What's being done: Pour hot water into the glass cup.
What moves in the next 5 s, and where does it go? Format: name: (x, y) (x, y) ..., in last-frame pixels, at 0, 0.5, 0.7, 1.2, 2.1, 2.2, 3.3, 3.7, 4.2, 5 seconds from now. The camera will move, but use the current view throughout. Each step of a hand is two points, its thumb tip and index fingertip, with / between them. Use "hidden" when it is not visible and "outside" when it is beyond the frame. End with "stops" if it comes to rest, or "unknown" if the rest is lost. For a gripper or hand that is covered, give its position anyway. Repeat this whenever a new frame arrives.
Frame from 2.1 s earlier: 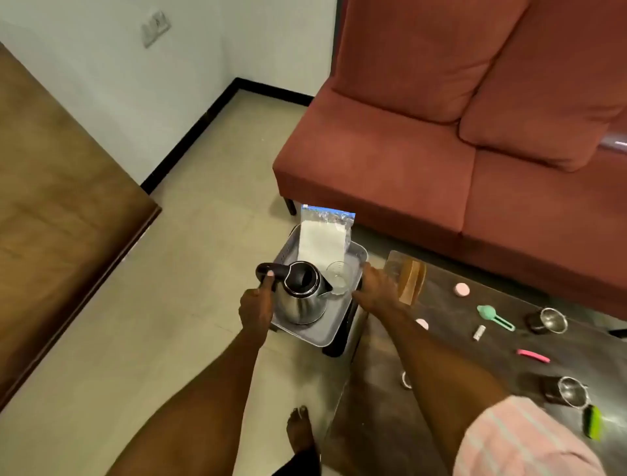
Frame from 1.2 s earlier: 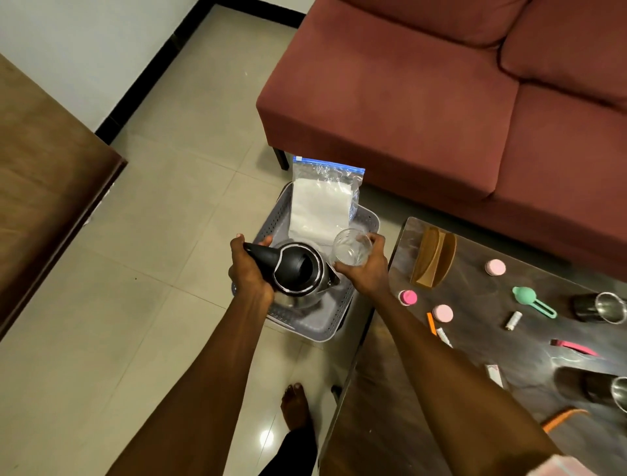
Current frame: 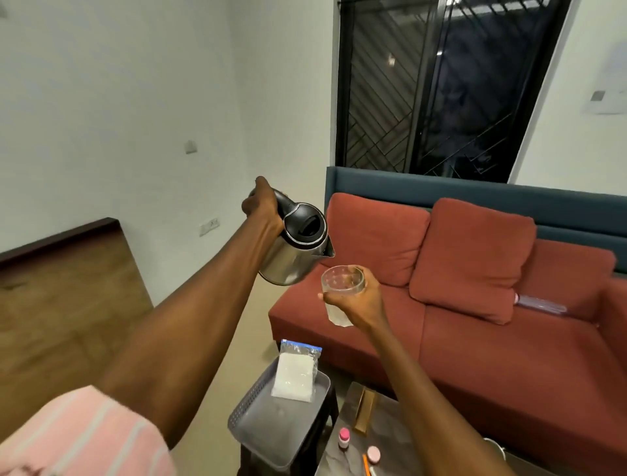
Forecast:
steel electric kettle: (296, 243) (298, 221) (296, 215) (296, 214) (296, 211) (296, 211) (291, 213) (292, 211) (294, 207) (299, 203)
clear glass cup: (342, 293) (330, 282) (327, 279) (321, 280) (322, 278) (322, 278) (318, 283) stops
left hand: (266, 184)/(272, 194) (286, 151)/(295, 162) (289, 142)/(297, 156) (294, 141)/(302, 155) (297, 138)/(302, 155) (297, 137)/(302, 153) (294, 140)/(300, 161) (297, 137)/(301, 159) (299, 133)/(305, 153) (308, 126)/(309, 149)
right hand: (321, 300)/(345, 273) (307, 285)/(336, 259) (304, 280)/(333, 257) (297, 278)/(330, 254) (299, 274)/(332, 255) (299, 272)/(332, 254) (293, 276)/(328, 257) stops

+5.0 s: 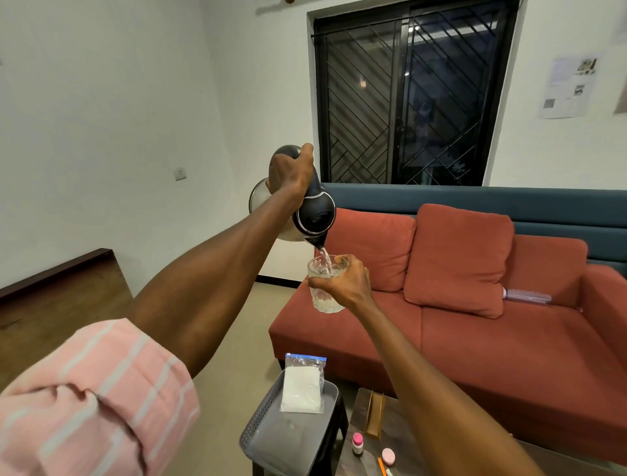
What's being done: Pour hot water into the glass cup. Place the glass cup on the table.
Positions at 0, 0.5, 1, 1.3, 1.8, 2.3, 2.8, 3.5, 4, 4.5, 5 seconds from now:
steel electric kettle: (303, 211) (305, 211) (309, 213) (311, 222) (309, 284) (293, 362) (285, 391) (281, 418) stops
clear glass cup: (327, 284) (329, 284) (334, 285) (340, 284) (360, 305) (350, 345) (332, 369) (327, 397) (329, 405) (337, 413) (383, 431)
left hand: (307, 143)/(307, 163) (311, 142)/(309, 163) (312, 144)/(314, 163) (306, 152)/(310, 165) (263, 235)/(282, 241) (253, 322)/(263, 328) (252, 361)/(263, 365) (258, 378)/(265, 390) (254, 384)/(262, 398) (285, 405)/(279, 399) (385, 456)/(373, 421)
right hand: (305, 278)/(332, 263) (307, 279)/(335, 262) (311, 282)/(338, 263) (317, 280)/(346, 258) (337, 304)/(364, 281) (332, 351)/(356, 329) (316, 379)/(340, 359) (310, 404)/(337, 388) (313, 413)/(339, 395) (320, 422)/(348, 405) (362, 435)/(396, 420)

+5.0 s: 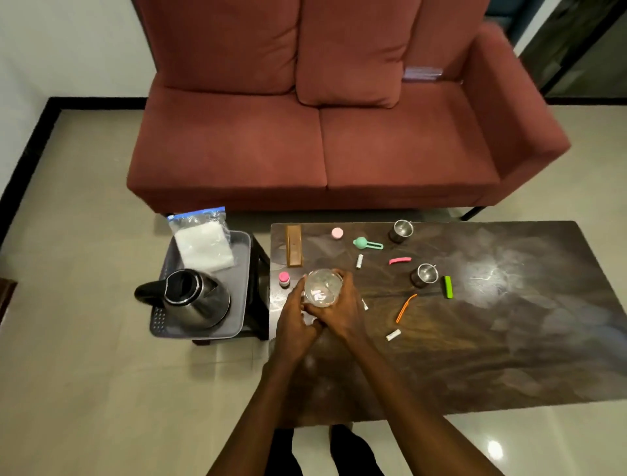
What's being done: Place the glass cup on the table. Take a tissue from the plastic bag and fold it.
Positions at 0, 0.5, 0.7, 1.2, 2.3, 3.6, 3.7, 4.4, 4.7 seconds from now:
clear glass cup: (322, 289) (354, 280) (359, 276) (354, 267) (335, 243) stops
blue-zip plastic bag of tissues: (203, 241) (203, 241) (203, 241) (203, 241) (203, 241) (203, 241) (203, 241) (205, 243) (200, 224)
left hand: (330, 313)/(308, 281) (355, 297)/(349, 265) (364, 289)/(355, 261) (367, 276)/(352, 254) (345, 247)/(332, 232) (235, 217)/(230, 213) (214, 213)/(207, 210) (174, 217)/(163, 217) (161, 211)/(158, 209)
right hand: (302, 303)/(333, 271) (334, 294)/(365, 263) (341, 291)/(364, 263) (363, 262)/(364, 253) (342, 235)/(338, 234) (278, 220)/(277, 214) (261, 222)/(259, 215) (213, 226)/(225, 216) (214, 210)/(217, 208)

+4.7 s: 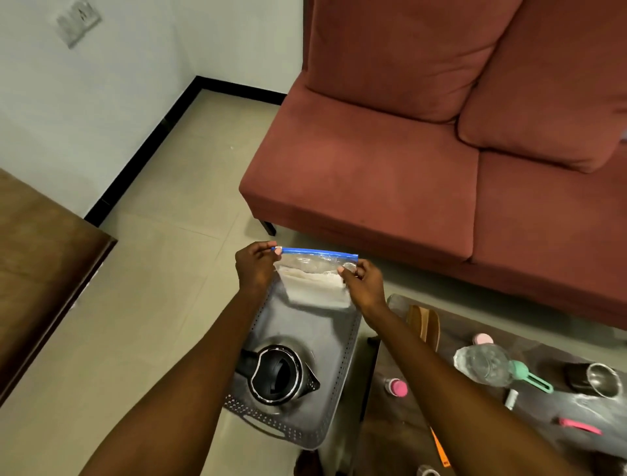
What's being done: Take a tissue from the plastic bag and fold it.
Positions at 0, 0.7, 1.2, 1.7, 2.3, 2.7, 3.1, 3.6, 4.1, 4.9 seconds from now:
blue-zip plastic bag of tissues: (315, 280) outside hidden hidden hidden hidden hidden hidden hidden hidden
right hand: (340, 270)/(345, 268) outside unknown

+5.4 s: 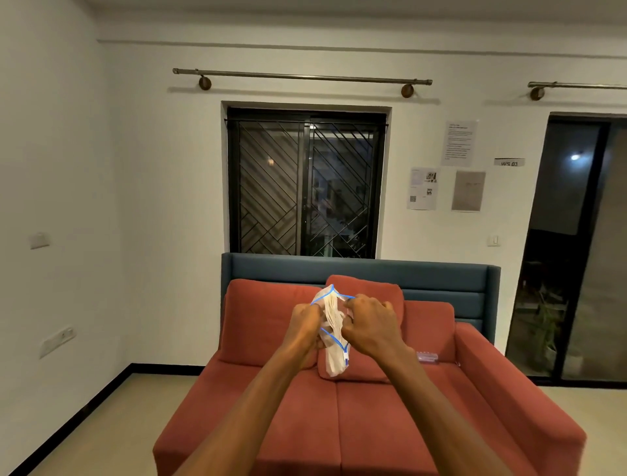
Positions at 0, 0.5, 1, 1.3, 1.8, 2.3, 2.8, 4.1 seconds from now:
blue-zip plastic bag of tissues: (334, 334) (329, 328) (329, 329) (331, 327) (323, 337) (308, 372) (297, 367) (323, 430)
white paper tissue: hidden hidden hidden hidden (325, 305) (307, 311) (350, 292) (356, 470)
left hand: (327, 317)/(340, 315) (315, 315)/(331, 313) (315, 310)/(330, 314) (318, 306)/(333, 313) (312, 314)/(326, 320) (303, 322)/(318, 328) (287, 322)/(300, 326) (283, 350)/(297, 354)
right hand: (351, 318)/(349, 318) (339, 307)/(338, 309) (345, 307)/(339, 299) (349, 311)/(335, 305) (328, 320)/(334, 320) (310, 323)/(310, 327) (375, 271)/(371, 274) (340, 403)/(343, 412)

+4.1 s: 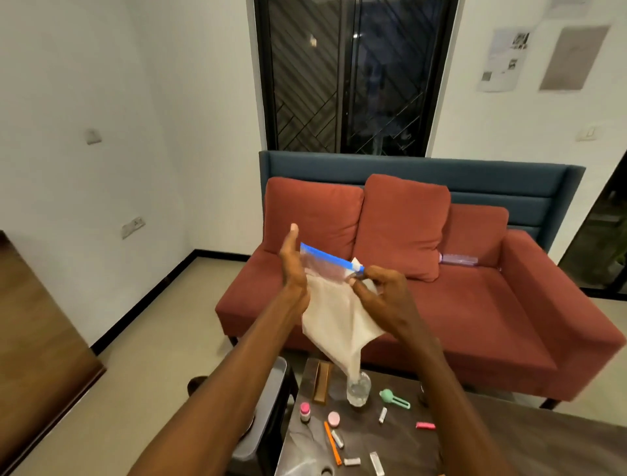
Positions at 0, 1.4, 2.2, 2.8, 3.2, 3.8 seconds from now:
blue-zip plastic bag of tissues: (331, 299) outside outside outside outside hidden
white paper tissue: (361, 334) outside outside (333, 400) (320, 329) (326, 295)
left hand: (298, 229)/(312, 233) outside outside (316, 379)/(323, 379) (315, 331)/(312, 319) (330, 320)/(327, 309)
right hand: (351, 280)/(354, 288) outside outside (340, 389)/(341, 364) (329, 305)/(338, 283) (334, 262)/(335, 248)

